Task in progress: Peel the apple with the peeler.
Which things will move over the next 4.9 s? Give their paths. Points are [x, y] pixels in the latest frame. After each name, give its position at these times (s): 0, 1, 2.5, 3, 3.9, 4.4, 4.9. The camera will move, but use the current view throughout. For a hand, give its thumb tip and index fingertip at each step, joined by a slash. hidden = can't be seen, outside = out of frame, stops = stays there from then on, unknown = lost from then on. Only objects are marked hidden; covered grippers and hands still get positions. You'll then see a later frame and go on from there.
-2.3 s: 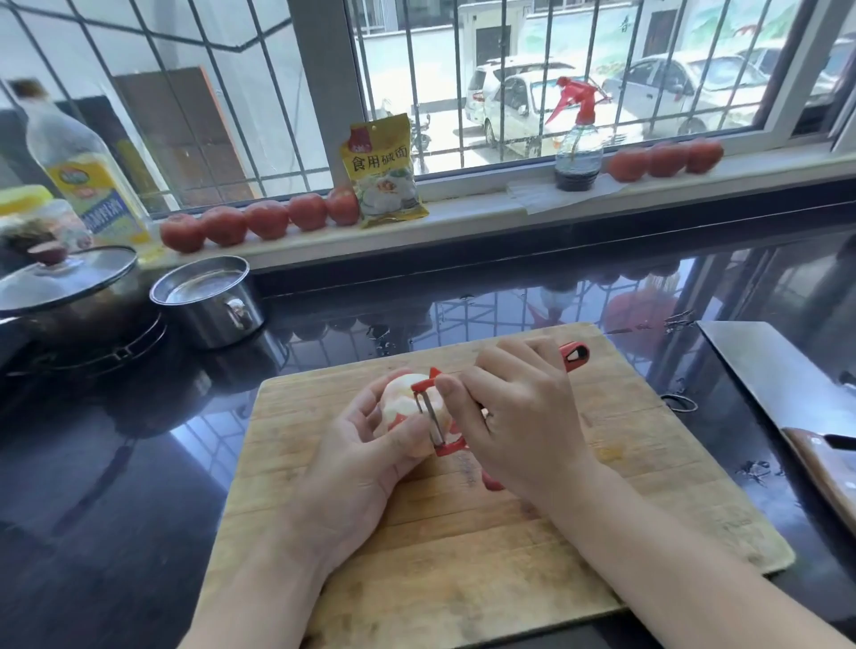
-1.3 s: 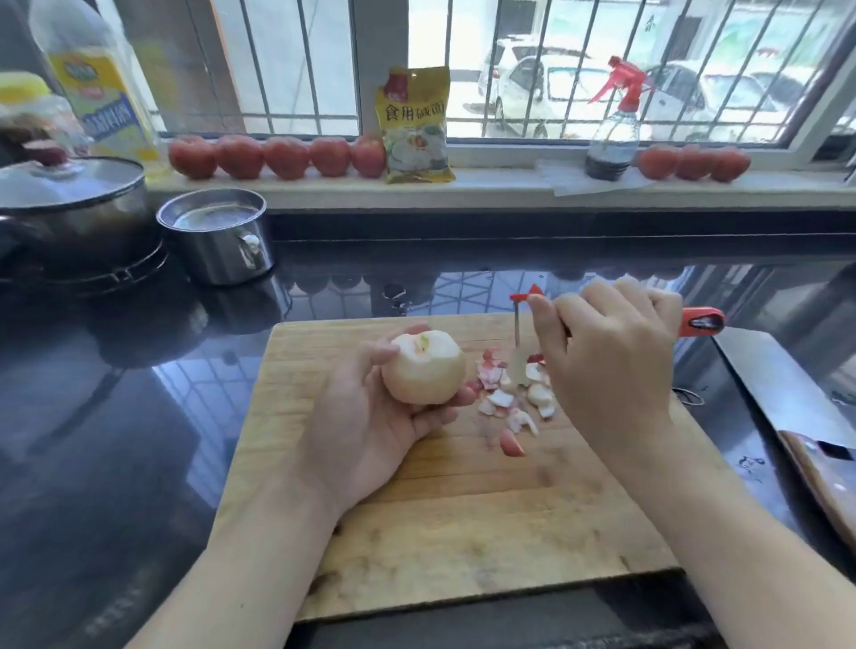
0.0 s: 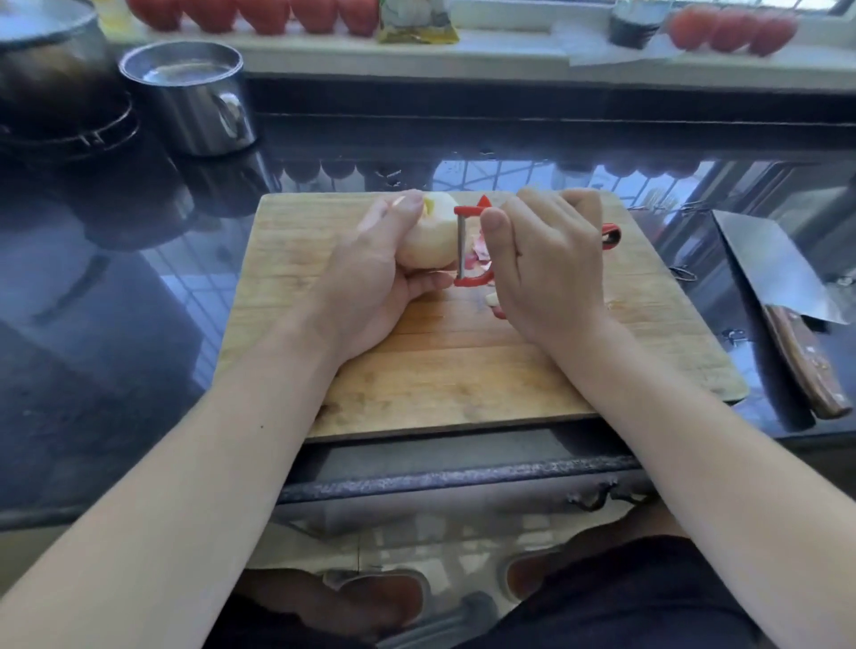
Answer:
pale apple: [429, 231] [424, 229] [424, 213] [437, 215] [420, 226] [417, 224] [419, 214]
red peeler: [532, 242] [583, 222] [574, 190] [568, 187] [541, 204] [546, 197] [616, 178]
left hand: [421, 198]/[436, 207] [423, 198]/[436, 204] [410, 183]/[438, 189] [431, 175]/[451, 187] [425, 175]/[426, 195] [416, 177]/[429, 193] [414, 175]/[425, 182]
right hand: [511, 186]/[511, 242] [550, 170]/[553, 226] [536, 132]/[549, 206] [515, 140]/[537, 204] [487, 156]/[503, 215] [490, 151]/[510, 205] [550, 144]/[570, 195]

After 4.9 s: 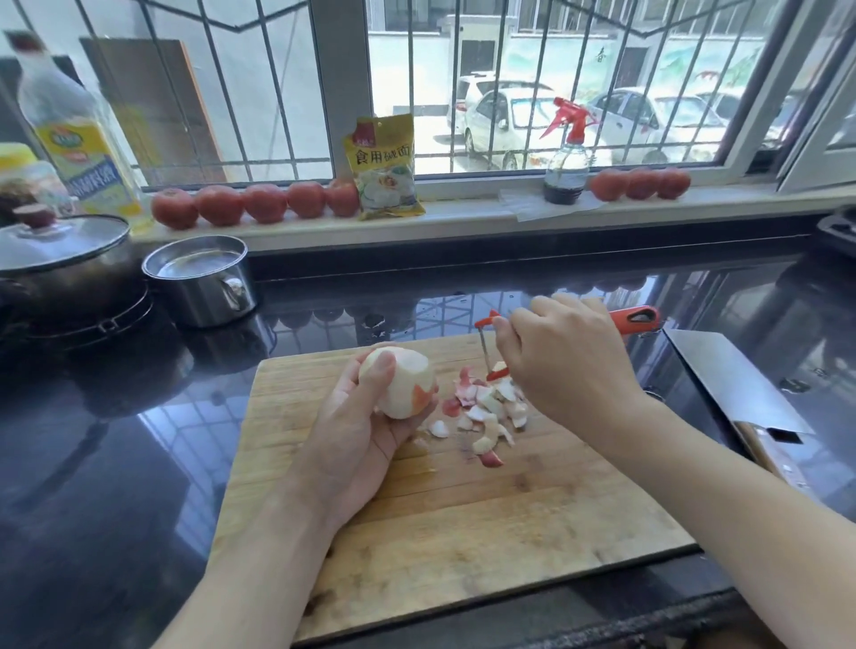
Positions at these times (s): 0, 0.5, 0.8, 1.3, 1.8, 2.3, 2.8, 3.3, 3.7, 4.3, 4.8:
pale apple: [400, 383] [402, 388] [396, 388] [399, 398] [366, 380] [394, 382] [385, 373] [407, 384] [398, 384] [412, 386] [411, 390]
red peeler: [566, 335] [504, 354] [576, 342] [497, 366] [538, 390] [502, 375] [543, 371] [502, 371] [500, 368] [576, 362] [507, 364]
left hand: [393, 356]/[404, 350] [395, 355]/[416, 353] [382, 357]/[405, 344] [404, 370]/[414, 346] [352, 352]/[365, 337] [371, 346]/[396, 346] [347, 345]/[388, 348] [371, 348]/[421, 359] [382, 358]/[422, 356] [401, 354]/[415, 365] [417, 371]/[412, 357]
right hand: [506, 312]/[531, 348] [455, 323]/[481, 364] [515, 322]/[536, 352] [442, 342]/[468, 381] [484, 356]/[493, 393] [448, 342]/[463, 382] [489, 338]/[502, 372] [449, 345]/[470, 381] [447, 338]/[467, 373] [518, 351]/[538, 377] [460, 339]/[483, 373]

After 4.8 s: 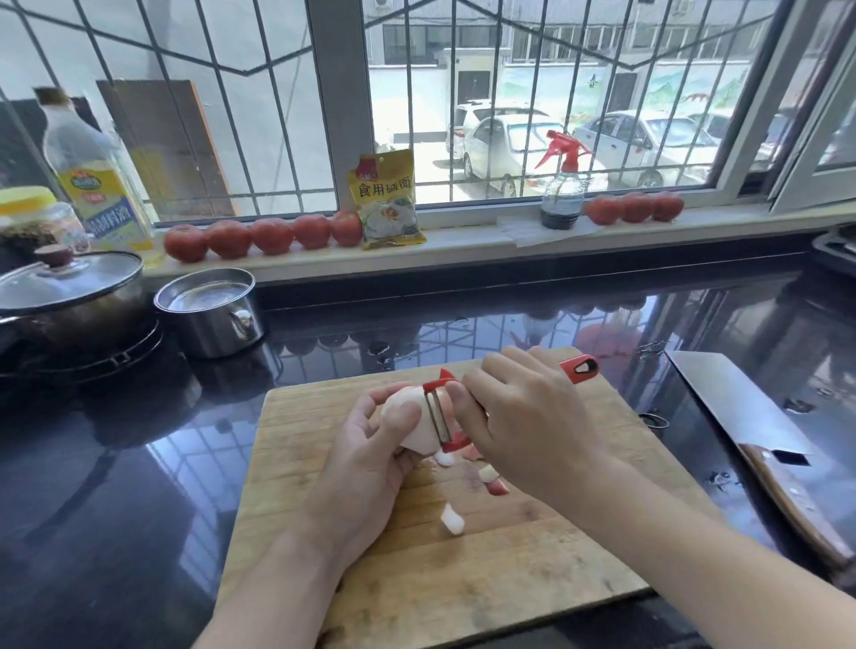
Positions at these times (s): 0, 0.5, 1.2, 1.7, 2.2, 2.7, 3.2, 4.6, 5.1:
pale apple: [416, 420] [418, 418] [419, 420] [404, 422] [408, 426] [410, 412] [409, 419] [405, 410] [399, 410]
red peeler: [510, 392] [578, 382] [539, 388] [565, 385] [501, 403] [565, 381] [544, 380] [581, 372] [551, 373]
left hand: [422, 402]/[416, 386] [416, 410]/[425, 384] [421, 414]/[423, 385] [394, 427]/[417, 386] [420, 421]/[433, 393] [391, 381]/[425, 395] [402, 388]/[420, 394] [373, 374]/[426, 398] [367, 373]/[441, 409]
right hand: [463, 369]/[487, 402] [515, 369]/[537, 394] [485, 368]/[506, 399] [503, 364]/[518, 392] [452, 380]/[474, 411] [519, 347]/[532, 386] [484, 362]/[503, 395] [523, 354]/[537, 388] [498, 340]/[518, 388]

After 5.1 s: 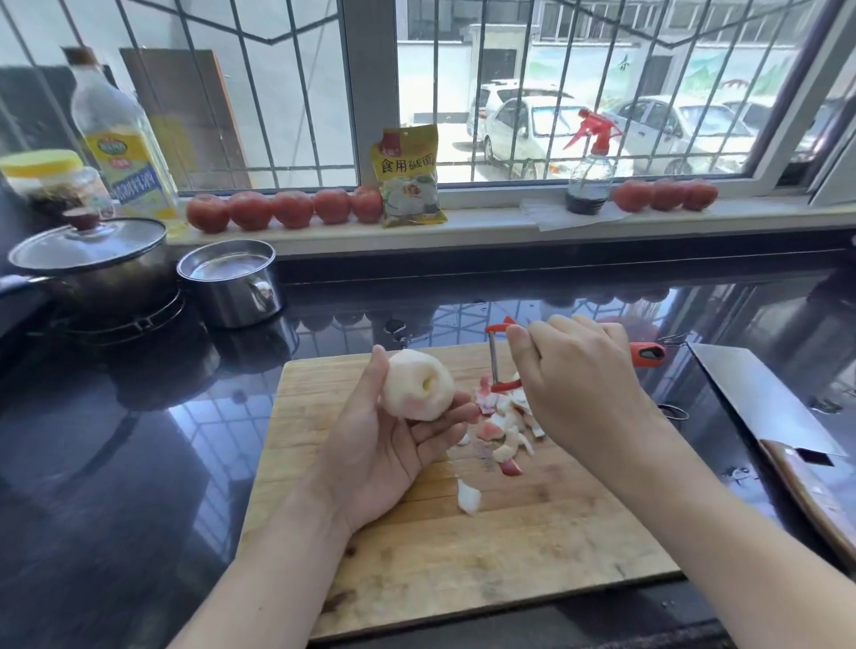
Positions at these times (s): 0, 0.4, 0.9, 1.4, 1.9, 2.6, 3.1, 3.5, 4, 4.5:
pale apple: [417, 385] [435, 394] [433, 402] [435, 405] [450, 409] [442, 407] [444, 392] [440, 401] [445, 397] [448, 402]
red peeler: [574, 356] [572, 365] [533, 377] [611, 364] [562, 368] [539, 369] [589, 370] [544, 371] [589, 363] [567, 354]
left hand: [387, 347]/[460, 387] [424, 366]/[455, 374] [423, 373]/[464, 377] [437, 397]/[449, 373] [458, 396]/[456, 378] [462, 398]/[458, 360] [442, 379]/[442, 361] [460, 395]/[450, 374] [434, 369]/[440, 376] [450, 384]/[438, 384]
right hand: [522, 321]/[539, 370] [521, 331]/[542, 382] [476, 350]/[492, 387] [546, 344]/[564, 374] [512, 344]/[530, 382] [486, 346]/[503, 384] [536, 343]/[544, 382] [484, 351]/[505, 383] [533, 332]/[553, 377] [509, 335]/[535, 374]

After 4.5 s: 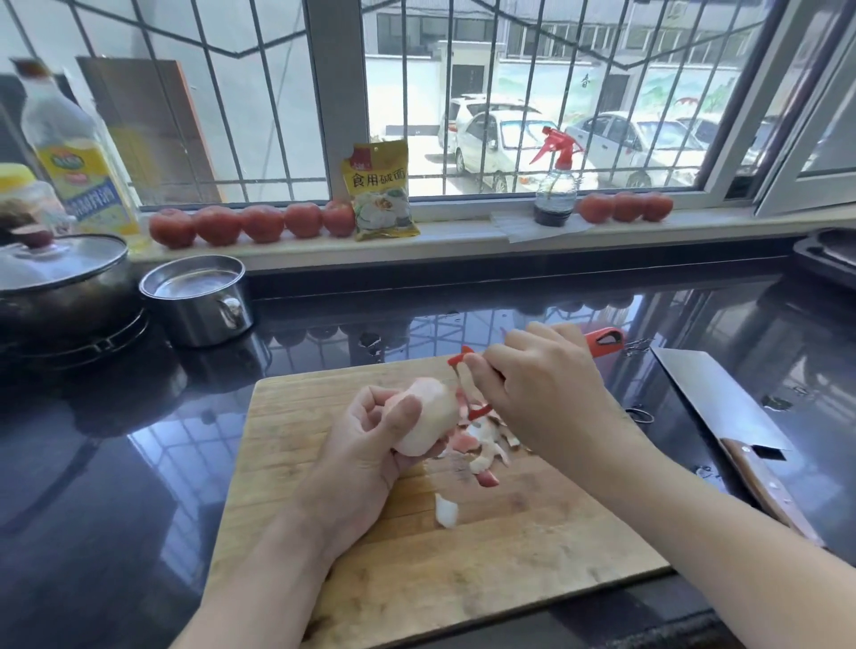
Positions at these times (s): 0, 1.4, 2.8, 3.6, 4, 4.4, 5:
pale apple: [423, 416] [433, 420] [433, 425] [431, 425] [436, 428] [448, 426] [437, 425]
red peeler: [538, 364] [552, 366] [550, 365] [528, 388] [569, 373] [556, 368] [559, 375]
left hand: [424, 398]/[413, 398] [453, 453]/[435, 379] [453, 465]/[438, 392] [452, 442]/[444, 387] [457, 444]/[449, 385] [468, 463]/[448, 383] [456, 468]/[435, 396]
right hand: [481, 346]/[508, 383] [503, 346]/[530, 386] [489, 356]/[523, 385] [484, 370]/[509, 403] [514, 366]/[536, 390] [508, 348]/[544, 389] [509, 360]/[536, 397]

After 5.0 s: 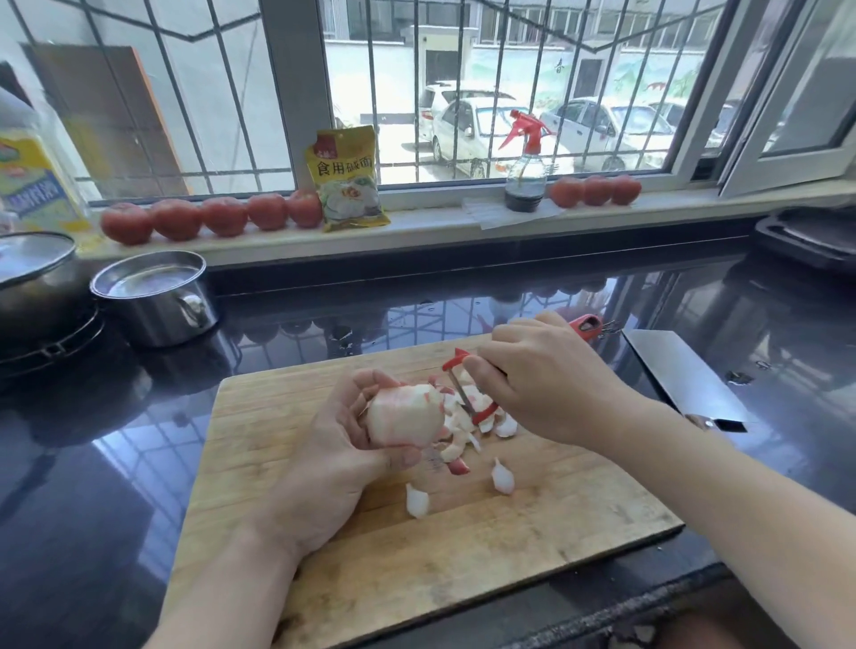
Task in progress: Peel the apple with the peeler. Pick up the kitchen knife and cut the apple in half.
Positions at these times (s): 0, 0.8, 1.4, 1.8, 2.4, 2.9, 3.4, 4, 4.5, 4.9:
pale apple: [404, 416] [406, 413] [413, 423] [424, 432] [401, 400] [304, 388] [323, 383] [366, 398] [364, 440] [313, 466]
red peeler: [526, 360] [556, 342] [494, 364] [532, 338] [586, 350] [565, 356] [445, 319] [452, 326] stops
cleaver with wooden handle: [693, 397] [693, 397] [693, 397] [693, 397] [693, 397] [693, 397] [693, 397] [752, 414] [760, 412] [696, 406]
left hand: [424, 458]/[402, 387] [421, 454]/[393, 387] [431, 465]/[416, 398] [432, 488]/[419, 411] [427, 442]/[401, 378] [297, 374]/[333, 382] [301, 363]/[359, 375] [346, 368]/[378, 369] [364, 401]/[390, 433] [298, 407]/[280, 480]
right hand: [474, 347]/[504, 383] [485, 347]/[515, 362] [436, 355]/[472, 383] [470, 344]/[510, 365] [536, 314]/[546, 348] [539, 351]/[542, 358] [436, 325]/[428, 325] [659, 411]/[669, 404] [688, 405]/[684, 403] [549, 360]/[531, 375]

